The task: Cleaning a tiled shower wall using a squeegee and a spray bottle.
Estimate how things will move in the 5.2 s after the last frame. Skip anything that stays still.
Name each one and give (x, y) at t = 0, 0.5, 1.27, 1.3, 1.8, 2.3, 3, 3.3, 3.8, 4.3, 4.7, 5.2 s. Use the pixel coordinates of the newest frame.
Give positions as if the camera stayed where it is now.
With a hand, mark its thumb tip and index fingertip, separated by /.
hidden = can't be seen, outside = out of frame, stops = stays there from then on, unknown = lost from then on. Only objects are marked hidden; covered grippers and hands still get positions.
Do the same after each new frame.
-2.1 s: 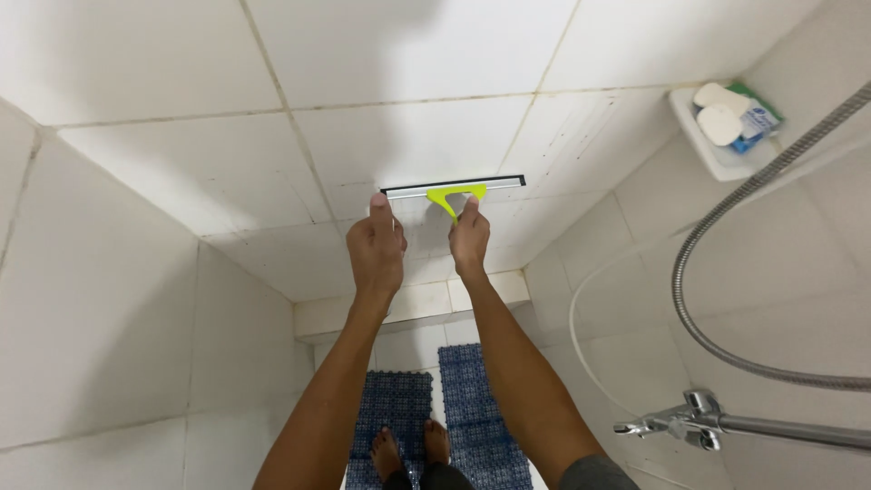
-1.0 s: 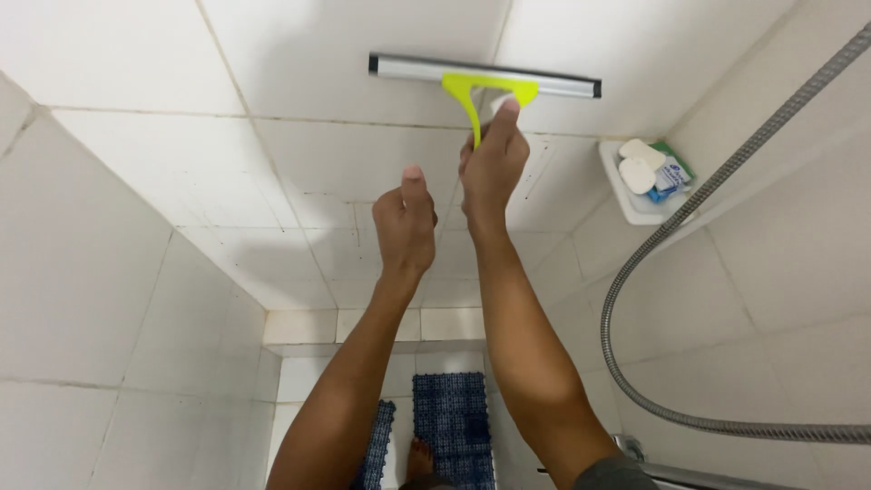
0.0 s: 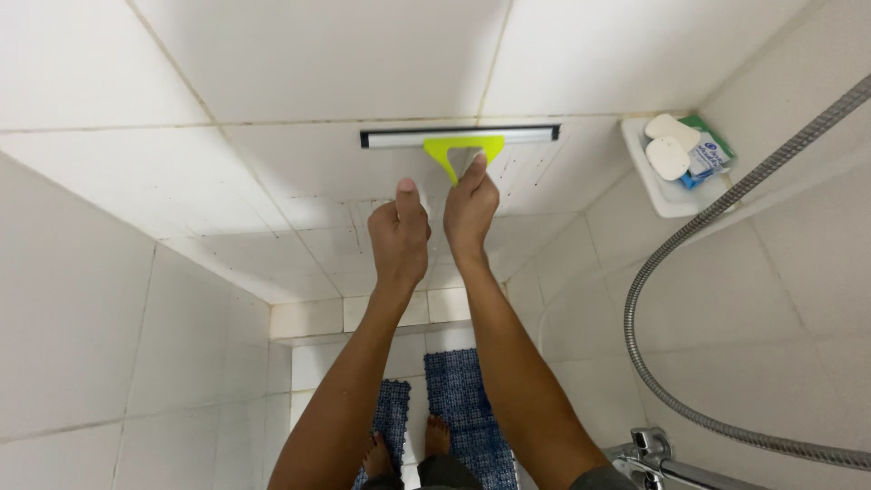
lime-green squeegee: (463, 144) (458, 177) (511, 209) (513, 210) (532, 147) (528, 124) (513, 147) (495, 168) (473, 211) (490, 160) (485, 170) (477, 207)
left hand: (406, 181)/(411, 238) (418, 192)/(426, 247) (501, 195)/(497, 246) (503, 195)/(498, 246) (490, 194)/(489, 250) (466, 201)/(466, 256) (444, 202)/(455, 253) (427, 207)/(436, 261) (418, 209)/(421, 263) (426, 213)/(432, 263) (416, 219)/(422, 270) (408, 223)/(416, 274)
right hand: (480, 156)/(450, 185) (473, 187)/(450, 211) (528, 220)/(505, 251) (532, 221)/(509, 253) (564, 159)/(533, 192) (556, 136)/(528, 176) (541, 158)/(511, 194) (519, 176)/(494, 211) (492, 214)/(475, 245) (518, 170)/(493, 205) (509, 179)/(485, 215) (495, 214)/(476, 242)

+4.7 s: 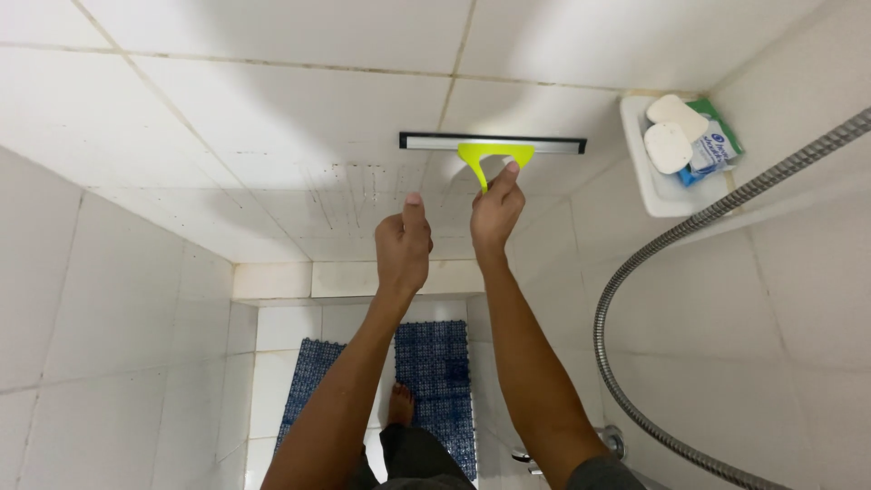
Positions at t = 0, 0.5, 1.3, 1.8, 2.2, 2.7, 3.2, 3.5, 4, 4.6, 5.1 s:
lime-green squeegee: (494, 151) (480, 189) (447, 196) (436, 178) (424, 133) (429, 136) (419, 143) (407, 148) (327, 108) (265, 46) (278, 25)
white spray bottle: hidden hidden hidden hidden hidden hidden hidden hidden (223, 208) (267, 253) (278, 254)
left hand: (414, 195)/(414, 248) (406, 197)/(407, 251) (347, 176)/(353, 235) (350, 164)/(356, 224) (333, 94)/(346, 164) (342, 84)/(355, 153) (340, 108)/(349, 169) (237, 120)/(267, 172) (130, 124)/(186, 167) (208, 172)/(243, 211) (223, 172)/(257, 212)
right hand: (517, 164)/(486, 199) (498, 199)/(473, 225) (474, 206)/(450, 234) (463, 193)/(436, 218) (453, 149)/(426, 178) (457, 153)/(428, 182) (448, 158)/(419, 190) (435, 164)/(410, 196) (355, 125)/(335, 161) (284, 66)/(270, 96) (296, 48)/(284, 76)

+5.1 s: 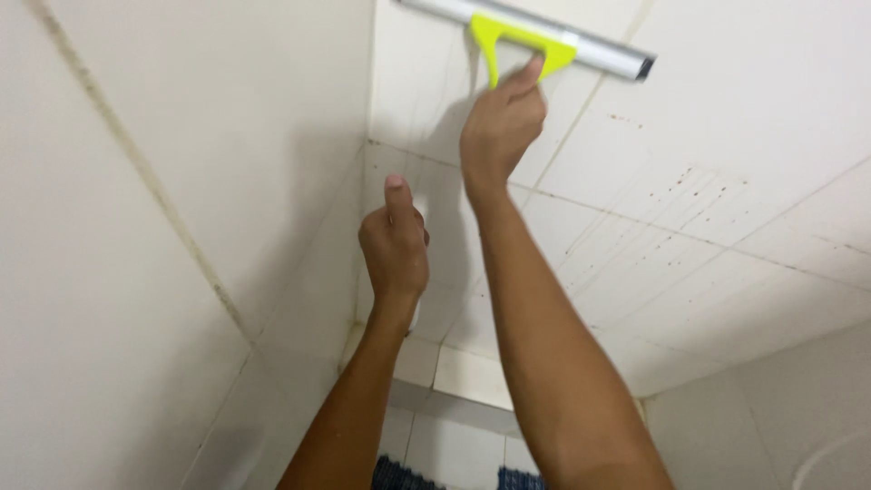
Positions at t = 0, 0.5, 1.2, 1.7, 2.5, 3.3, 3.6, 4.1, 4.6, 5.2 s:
lime-green squeegee: (523, 37) (488, 94) (495, 14) (458, 86) (582, 82) (655, 66) (634, 123) (659, 140) (676, 95) (669, 90)
white spray bottle: (415, 306) (393, 297) (388, 286) (388, 281) (439, 267) (459, 254) (456, 264) (454, 267) (485, 220) hidden
left hand: (396, 178)/(407, 244) (376, 149)/(388, 222) (391, 131)/(389, 207) (395, 136)/(404, 205) (486, 99)/(476, 186) (509, 81)/(491, 166) (493, 103)/(482, 180) (519, 111)/(499, 187) (561, 33)/(533, 130) (756, 87)/(684, 173)
right hand: (537, 60)/(492, 101) (496, 113)/(462, 147) (509, 29)/(475, 70) (467, 93)/(437, 127) (542, 115)/(625, 99) (636, 87)/(719, 79) (618, 136)/(692, 133) (632, 162)/(715, 155) (641, 121)/(728, 114) (639, 135)/(680, 122)

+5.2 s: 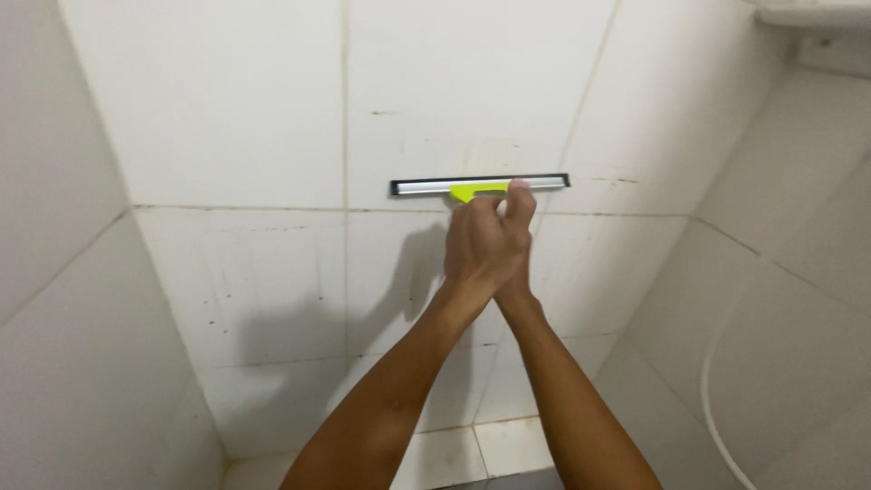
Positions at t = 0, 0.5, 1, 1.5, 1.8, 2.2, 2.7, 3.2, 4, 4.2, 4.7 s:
lime-green squeegee: (480, 188) (482, 180) (423, 120) (416, 204) (413, 246) (441, 222) (495, 154) (486, 253) (560, 159) (563, 146) (555, 254)
white spray bottle: hidden hidden (363, 331) (353, 351) (356, 361) (379, 357) (443, 342) (439, 360) (486, 354) (496, 351) (489, 361)
left hand: (524, 185)/(511, 244) (432, 184)/(453, 243) (335, 189)/(351, 257) (332, 217)/(348, 281) (341, 225)/(355, 286) (382, 214)/(393, 278) (452, 203)/(462, 268) (441, 229)/(450, 290) (515, 211)/(512, 277) (516, 214)/(514, 279) (502, 228)/(502, 292)
right hand: (475, 222)/(497, 206) (467, 207)/(524, 178) (403, 137)/(473, 126) (398, 222)/(460, 207) (397, 263)/(453, 243) (426, 238)/(482, 221) (483, 164)/(543, 154) (474, 270)/(526, 251) (548, 173)/(604, 160) (555, 155)/(605, 143) (546, 268)/(590, 249)

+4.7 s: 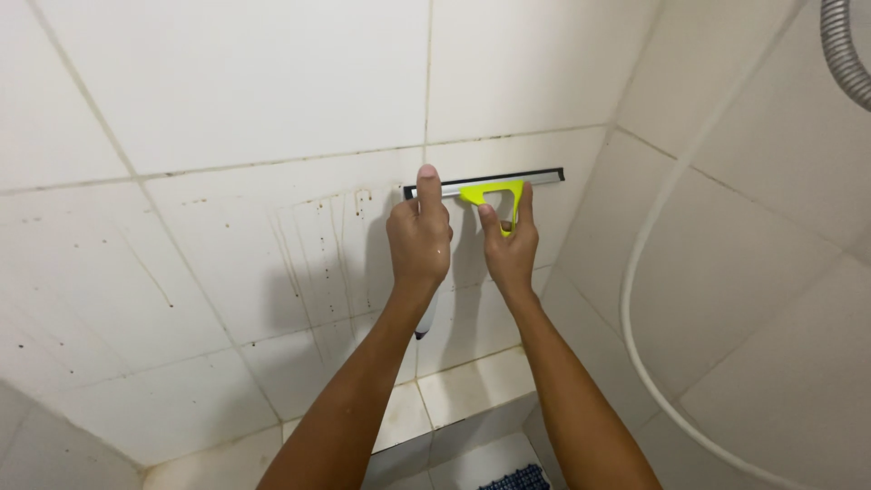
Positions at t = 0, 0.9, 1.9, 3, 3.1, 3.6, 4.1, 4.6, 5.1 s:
lime-green squeegee: (491, 188) (508, 195) (486, 212) (395, 3) (404, 9) (362, 95) (362, 206) (200, 4) (86, 31)
white spray bottle: (429, 310) hidden (204, 326) (303, 287) (312, 284) (321, 317) (306, 373) (182, 327) (121, 417)
left hand: (425, 166)/(435, 237) (466, 178)/(466, 237) (132, 147)/(178, 222) (270, 81)/(296, 174) (266, 85)/(295, 173) (275, 144)/(317, 221) (279, 207)/(313, 268) (56, 101)/(129, 208) outside/(72, 303)
right hand: (483, 204)/(526, 178) (503, 208)/(547, 191) (480, 227)/(521, 209) (376, 16)/outside outside (339, 118)/(426, 87) (348, 230)/(413, 197) outside (43, 71)/(174, 15)

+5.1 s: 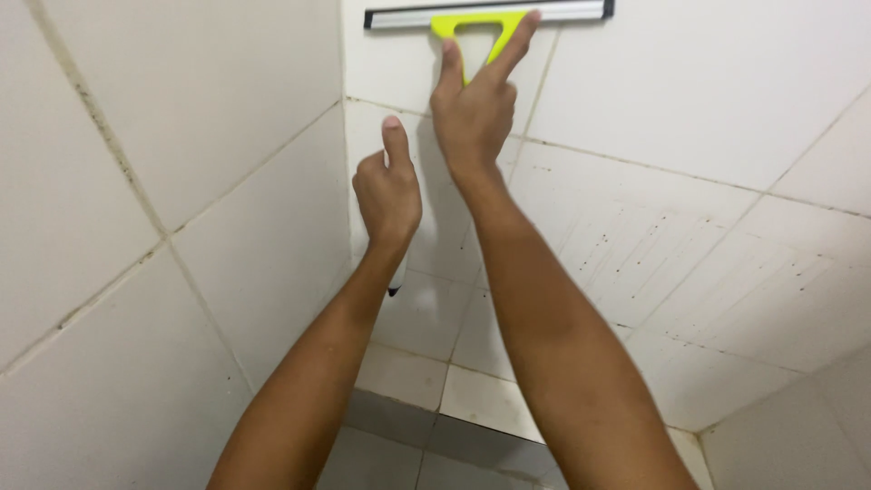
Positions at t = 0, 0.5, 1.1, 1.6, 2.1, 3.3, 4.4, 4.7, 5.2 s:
lime-green squeegee: (483, 20) (438, 195) (450, 157) (468, 215) (596, 286) (595, 178) (649, 205) (646, 222) (611, 277)
white spray bottle: (400, 268) (379, 335) (376, 346) (390, 363) hidden (496, 337) (532, 351) (549, 364) (549, 370)
left hand: (392, 118)/(402, 189) (364, 211)/(381, 258) (358, 225)/(374, 277) (392, 234)/(402, 289) (516, 218)/(509, 271) (494, 218)/(494, 273) (547, 226)/(547, 284) (567, 239)/(568, 299) (570, 247)/(566, 306)
right hand: (450, 43)/(538, 14) (411, 207)/(475, 201) (421, 174)/(484, 158) (447, 234)/(509, 213) (578, 303)/(641, 291) (577, 191)/(654, 187) (630, 220)/(712, 218) (626, 235)/(703, 231) (593, 292)/(662, 288)

